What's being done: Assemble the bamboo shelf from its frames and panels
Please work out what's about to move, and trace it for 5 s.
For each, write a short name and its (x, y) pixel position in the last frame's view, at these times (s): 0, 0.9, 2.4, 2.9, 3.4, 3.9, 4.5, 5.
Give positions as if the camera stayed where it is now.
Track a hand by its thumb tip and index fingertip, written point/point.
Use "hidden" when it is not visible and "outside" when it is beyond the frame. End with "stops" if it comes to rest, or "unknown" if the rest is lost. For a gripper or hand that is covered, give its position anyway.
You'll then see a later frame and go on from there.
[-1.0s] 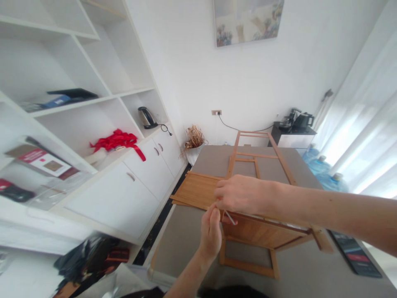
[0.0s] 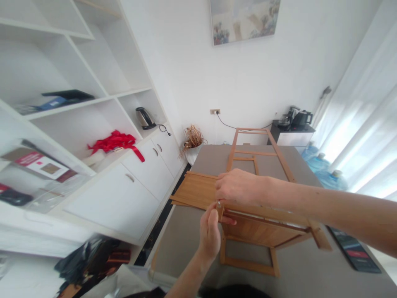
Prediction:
small metal hex key: (220, 204) (218, 220) (232, 218) (243, 237) hidden hidden hidden hidden
left hand: (214, 210)/(227, 209) (213, 210)/(229, 217) (216, 212)/(230, 217) (214, 212)/(230, 217) (215, 211)/(227, 211) (215, 211)/(228, 210) (215, 213)/(227, 210) (214, 214)/(231, 217)
right hand: (221, 203)/(229, 204) (225, 222)/(229, 216) (232, 218)/(238, 223) (229, 213)/(238, 216) (231, 213)/(241, 215) (237, 213)/(243, 219) (253, 275)/(250, 282) (252, 286)/(244, 283)

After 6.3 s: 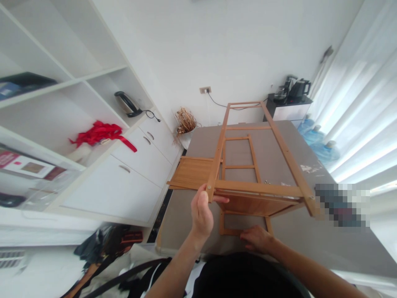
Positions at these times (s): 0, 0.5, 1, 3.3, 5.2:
right hand: (247, 247)/(243, 244) (235, 257)/(235, 251) (238, 256)/(238, 254) (228, 259)/(230, 265) unknown

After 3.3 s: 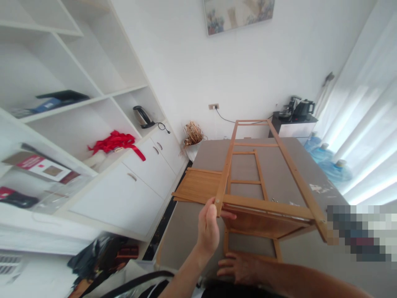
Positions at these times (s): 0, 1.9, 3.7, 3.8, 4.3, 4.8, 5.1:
partly assembled bamboo shelf: (261, 206) (261, 205) (259, 205) (259, 204) (261, 198) (261, 178) (260, 173)
small metal hex key: hidden hidden hidden (218, 276) (227, 249) (239, 217) (247, 195)
left hand: (212, 205)/(228, 206) (212, 203)/(228, 204) (211, 204)/(225, 204) (212, 203)/(226, 202) (214, 198)/(225, 194) (225, 181)/(236, 181) (225, 175)/(234, 174)

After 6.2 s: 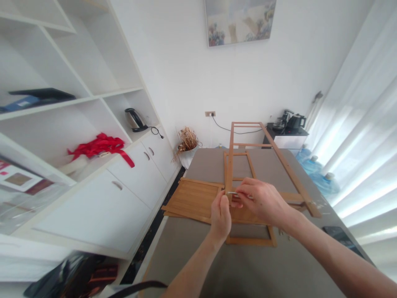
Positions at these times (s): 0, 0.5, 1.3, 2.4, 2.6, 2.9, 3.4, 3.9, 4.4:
small metal hex key: (233, 193) (230, 191) (228, 191) (233, 184) (237, 185) (238, 185) (230, 197) (224, 193) hidden
right hand: (242, 193)/(244, 202) (238, 196)/(245, 202) (233, 190)/(237, 196) (234, 188)/(235, 191) (234, 184)/(237, 188) (231, 181)/(237, 186) (234, 191)/(241, 199) (235, 198)/(239, 200) (237, 200)/(238, 203)

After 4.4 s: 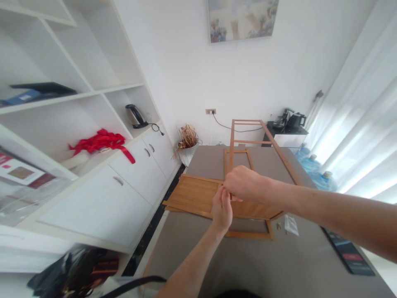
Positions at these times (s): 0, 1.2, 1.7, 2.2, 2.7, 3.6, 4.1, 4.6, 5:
partly assembled bamboo shelf: (256, 190) (255, 190) (256, 191) (257, 191) (257, 195) (260, 192) (263, 190) (270, 187) (279, 189)
small metal hex key: hidden (229, 185) (231, 191) (234, 195) (237, 199) hidden hidden hidden hidden
left hand: (225, 190)/(236, 196) (225, 190)/(234, 190) (225, 189)/(234, 187) (227, 190)/(236, 190) (227, 191)/(236, 191) (228, 189)/(237, 190) (230, 187)/(238, 190) (233, 188)/(240, 189) (239, 189)/(245, 189)
right hand: (238, 192)/(239, 195) (233, 181)/(236, 185) (232, 188)/(236, 190) (235, 194)/(241, 196) (236, 191)/(235, 194) (247, 182)/(247, 188) (262, 175)/(255, 177) (317, 186)/(308, 186) (317, 209)/(309, 207)

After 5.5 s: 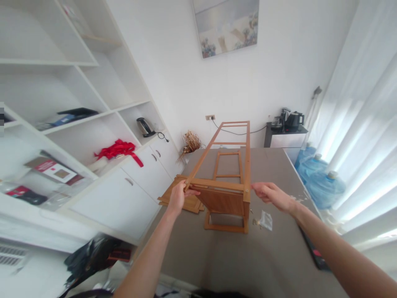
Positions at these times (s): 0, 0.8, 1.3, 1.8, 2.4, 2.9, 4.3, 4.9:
partly assembled bamboo shelf: (223, 184) (231, 184) (233, 183) (234, 183) (230, 183) (229, 180) stops
left hand: (187, 185)/(193, 184) (197, 180)/(196, 171) (250, 194)/(244, 189) (249, 191)/(245, 183) (249, 188)/(243, 181) (246, 184)/(241, 177) stops

